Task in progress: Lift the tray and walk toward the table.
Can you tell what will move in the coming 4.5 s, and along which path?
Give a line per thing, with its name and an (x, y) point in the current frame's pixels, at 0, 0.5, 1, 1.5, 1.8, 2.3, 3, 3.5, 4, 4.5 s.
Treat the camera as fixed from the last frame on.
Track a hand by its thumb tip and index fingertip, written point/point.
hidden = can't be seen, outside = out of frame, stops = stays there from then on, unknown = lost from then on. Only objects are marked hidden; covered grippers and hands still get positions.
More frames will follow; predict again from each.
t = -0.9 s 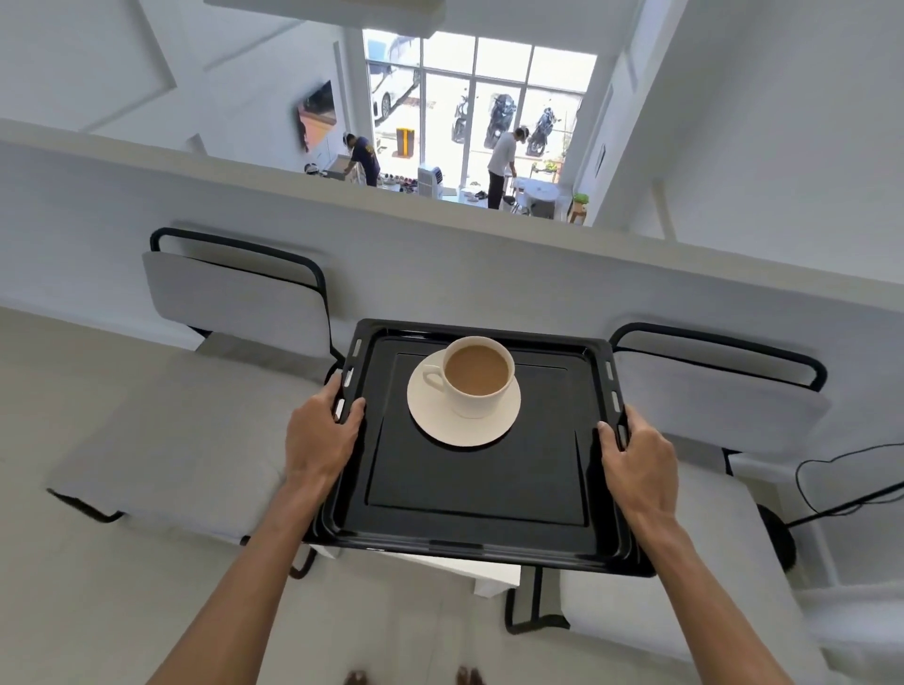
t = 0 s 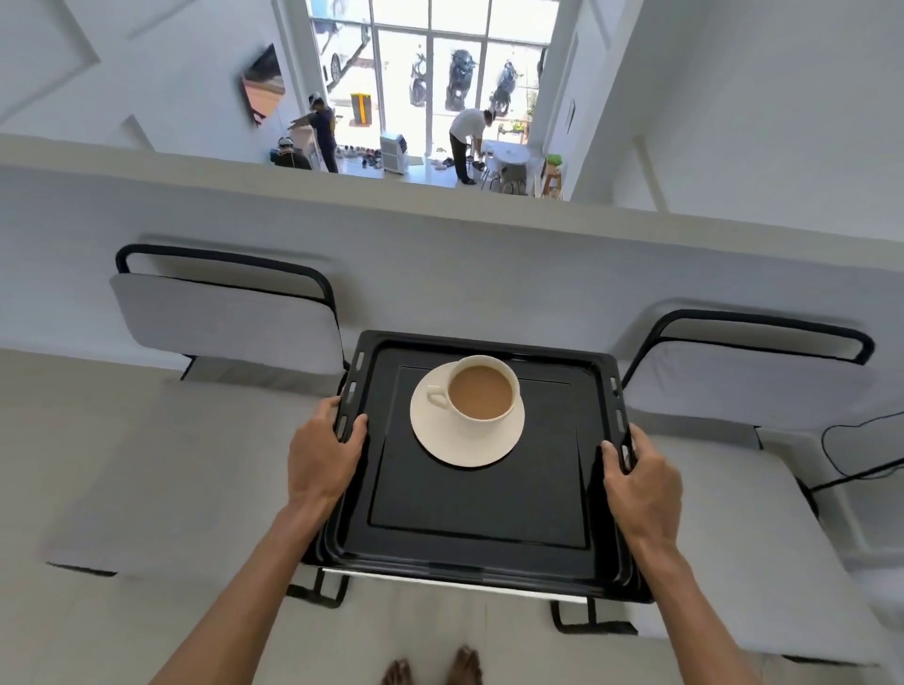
black metal tray: (480, 458) (480, 449) (476, 452) (469, 453) (467, 451) (467, 450) (470, 429) stops
cream teacup: (480, 394) (478, 397) (475, 412) (468, 419) (467, 419) (468, 420) (470, 399) stops
left hand: (364, 412)/(346, 397) (381, 414)/(367, 407) (397, 424)/(384, 415) (400, 431)/(389, 425) (403, 429)/(393, 429) (408, 428)/(398, 424) (413, 408)/(400, 401) (411, 409)/(397, 404) (410, 411)/(395, 405) (447, 498)/(441, 474)
right hand: (608, 441)/(613, 431) (586, 438)/(590, 426) (563, 449)/(570, 436) (545, 450)/(553, 439) (539, 449)/(545, 438) (537, 450)/(548, 441) (536, 427)/(548, 419) (535, 426)/(547, 418) (532, 428)/(547, 418) (481, 497)/(495, 476)

